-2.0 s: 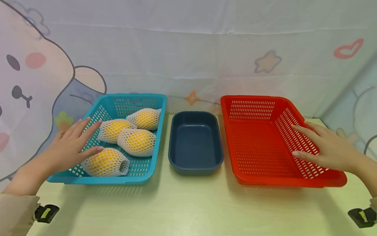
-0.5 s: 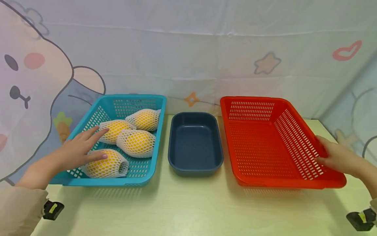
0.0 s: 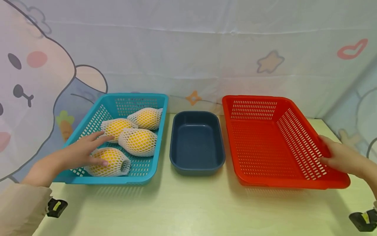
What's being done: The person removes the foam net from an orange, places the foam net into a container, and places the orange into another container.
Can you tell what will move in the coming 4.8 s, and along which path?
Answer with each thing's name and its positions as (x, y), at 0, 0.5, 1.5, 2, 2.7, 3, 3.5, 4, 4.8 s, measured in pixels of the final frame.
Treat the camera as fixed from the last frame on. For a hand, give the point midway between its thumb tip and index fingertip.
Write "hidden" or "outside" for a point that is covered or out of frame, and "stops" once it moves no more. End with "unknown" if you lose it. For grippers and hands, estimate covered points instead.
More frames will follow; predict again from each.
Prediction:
yellow-orange fruit: (107, 161) (107, 161) (110, 161) (110, 161) (110, 161) (109, 161) (103, 154) (103, 145) (119, 134)
white foam net: (108, 162) (108, 162) (112, 162) (112, 162) (112, 162) (110, 162) (106, 155) (105, 146) (122, 135)
left hand: (115, 149) (117, 156) (119, 158) (119, 158) (120, 161) (117, 159) (111, 151) (111, 143) (126, 133)

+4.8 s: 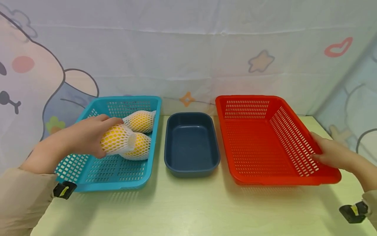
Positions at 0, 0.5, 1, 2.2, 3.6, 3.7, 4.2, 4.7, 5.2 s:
yellow-orange fruit: (112, 139) (126, 136) (134, 138) (153, 137) (173, 135) (174, 135) (184, 137) (189, 140) (196, 140)
white foam net: (114, 140) (128, 137) (136, 139) (155, 138) (174, 136) (176, 135) (185, 137) (190, 140) (198, 140)
left hand: (118, 137) (130, 134) (138, 135) (156, 134) (173, 132) (174, 132) (182, 134) (188, 137) (194, 138)

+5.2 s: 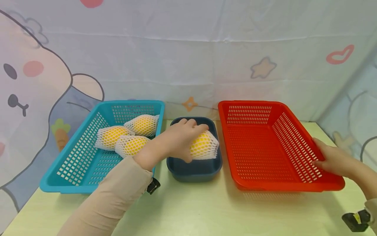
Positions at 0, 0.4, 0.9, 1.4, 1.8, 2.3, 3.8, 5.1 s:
yellow-orange fruit: (199, 144) (200, 144) (201, 142) (202, 143) (202, 142) (203, 143) (207, 141) (211, 141)
white foam net: (200, 145) (201, 144) (202, 143) (203, 143) (203, 143) (204, 144) (208, 142) (212, 141)
left hand: (197, 143) (199, 142) (200, 140) (200, 141) (201, 140) (202, 141) (207, 139) (210, 138)
right hand: (302, 149) (303, 149) (303, 148) (298, 145) (291, 141) (280, 135) (229, 145) (219, 137)

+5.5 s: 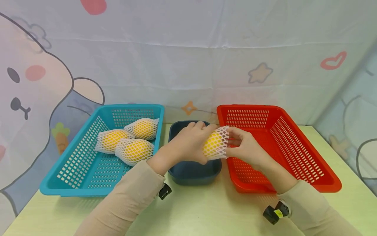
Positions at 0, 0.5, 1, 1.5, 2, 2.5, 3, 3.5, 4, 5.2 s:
yellow-orange fruit: (212, 143) (215, 141) (216, 142) (217, 140) (218, 140) (219, 140) (224, 139) (231, 138) (236, 134) (242, 120)
white foam net: (213, 144) (215, 142) (215, 142) (216, 141) (216, 141) (216, 141) (217, 140) (213, 138) (211, 135) (199, 145)
left hand: (210, 142) (216, 141) (216, 141) (214, 141) (212, 141) (211, 141) (211, 139) (205, 136) (204, 132) (197, 140)
right hand: (219, 138) (216, 135) (213, 136) (214, 135) (217, 135) (219, 135) (223, 134) (226, 132) (231, 128) (240, 114)

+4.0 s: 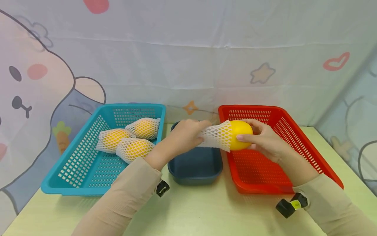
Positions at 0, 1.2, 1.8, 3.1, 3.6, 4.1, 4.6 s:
yellow-orange fruit: (237, 135) (244, 120) (244, 125) hidden hidden (243, 138) (243, 138)
white foam net: (212, 136) (200, 145) (199, 147) (194, 148) (193, 148) stops
left hand: (206, 132) (198, 140) (197, 140) (193, 140) (192, 139) (192, 138) (190, 135)
right hand: (232, 128) (241, 115) (240, 119) unknown

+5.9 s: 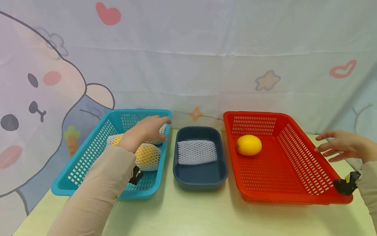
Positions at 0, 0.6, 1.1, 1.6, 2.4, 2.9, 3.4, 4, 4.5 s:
left hand: (169, 131) (156, 131) (147, 134) (146, 139) (152, 149) (153, 151) (154, 155) stops
right hand: (307, 144) (306, 152) stops

